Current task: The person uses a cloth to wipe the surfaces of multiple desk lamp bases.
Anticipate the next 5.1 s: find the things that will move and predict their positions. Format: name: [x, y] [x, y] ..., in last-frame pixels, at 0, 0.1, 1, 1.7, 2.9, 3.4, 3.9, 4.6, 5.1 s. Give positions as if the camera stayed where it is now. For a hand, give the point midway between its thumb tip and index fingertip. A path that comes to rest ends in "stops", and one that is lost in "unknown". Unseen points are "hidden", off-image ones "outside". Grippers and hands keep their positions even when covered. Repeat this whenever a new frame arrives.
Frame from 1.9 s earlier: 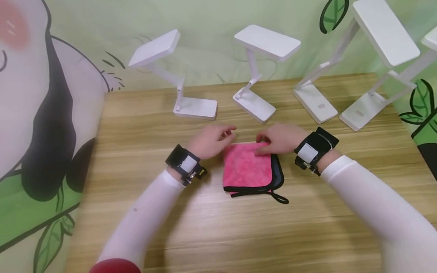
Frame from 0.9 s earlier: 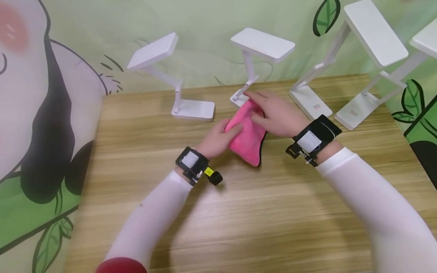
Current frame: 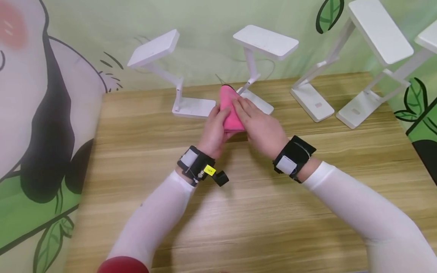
pink cloth with black trim: [231, 111] [232, 111] [241, 108] [236, 101] [203, 115] [203, 124] [204, 126] [204, 130] [200, 117]
white folding desk lamp: [173, 79] [173, 79] [173, 79] [176, 82] [191, 86] [192, 87] stops
left hand: [225, 107] [220, 106] [184, 92] [185, 93] [193, 98] [195, 100] stops
right hand: [237, 116] [238, 114] [242, 108] [238, 104] [187, 128] [192, 137] [194, 137] [197, 142] [192, 127]

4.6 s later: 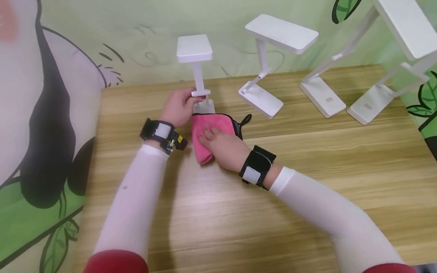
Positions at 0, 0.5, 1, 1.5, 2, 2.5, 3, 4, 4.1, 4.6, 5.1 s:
pink cloth with black trim: [211, 127] [207, 114] [212, 131] [207, 113] [211, 130] [206, 112] [211, 127] [210, 130] [210, 129] [207, 113] [211, 132]
right hand: [205, 140] [198, 124] [206, 144] [199, 124] [204, 141] [199, 121] [203, 139] [204, 142] [204, 140] [201, 123] [206, 145]

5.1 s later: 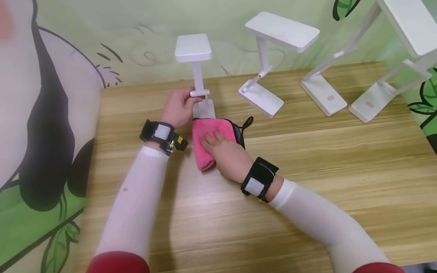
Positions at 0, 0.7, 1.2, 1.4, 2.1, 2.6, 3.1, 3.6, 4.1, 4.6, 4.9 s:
pink cloth with black trim: [211, 132] [207, 114] [210, 128] [208, 126] [207, 123] [206, 120] [208, 124] [206, 120] [208, 123] [207, 119] [209, 131]
right hand: [206, 145] [200, 123] [204, 140] [200, 137] [202, 135] [198, 131] [204, 137] [200, 132] [203, 135] [201, 132] [204, 141]

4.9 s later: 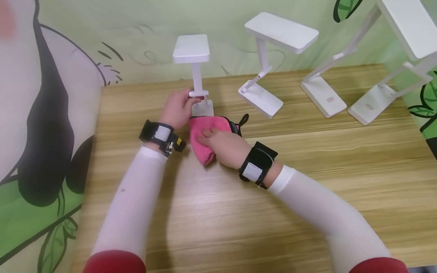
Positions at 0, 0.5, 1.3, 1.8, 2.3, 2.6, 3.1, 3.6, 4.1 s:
pink cloth with black trim: [208, 130] [212, 130] [213, 138] [214, 138] [223, 130] [235, 124] [229, 111] [225, 114] [218, 113]
white folding desk lamp: [198, 86] [186, 85] [128, 76] stops
left hand: [201, 100] [189, 98] [137, 86] [136, 84] [121, 84] [142, 87] [223, 106] [222, 101] [208, 106]
right hand: [202, 140] [215, 128] [216, 135] [216, 134] [223, 127] [233, 124] [234, 108] [226, 114] [252, 101]

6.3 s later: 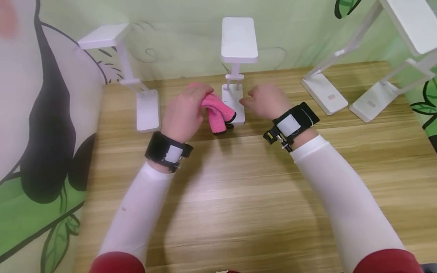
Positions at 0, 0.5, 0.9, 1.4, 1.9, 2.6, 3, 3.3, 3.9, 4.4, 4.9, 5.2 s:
pink cloth with black trim: [216, 111] [227, 101] [234, 102] [234, 114] [233, 109] [232, 117] [230, 105] [233, 114] [231, 106] [233, 117] [230, 105] [233, 119]
left hand: [204, 100] [222, 93] [229, 97] [229, 78] [236, 84] stops
right hand: [239, 102] [225, 96] [236, 98] [234, 123] [229, 116] [231, 124] [225, 107] [232, 123] [226, 105] [230, 123] [227, 109] [234, 126]

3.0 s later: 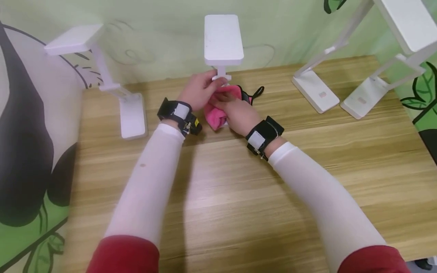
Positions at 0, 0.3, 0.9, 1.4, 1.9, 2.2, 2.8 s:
pink cloth with black trim: [219, 107] [223, 117] [220, 107] [223, 119] [219, 107] [223, 122] [219, 107]
right hand: [214, 109] [221, 126] [215, 106] [220, 125] [217, 111] [224, 128] [217, 111]

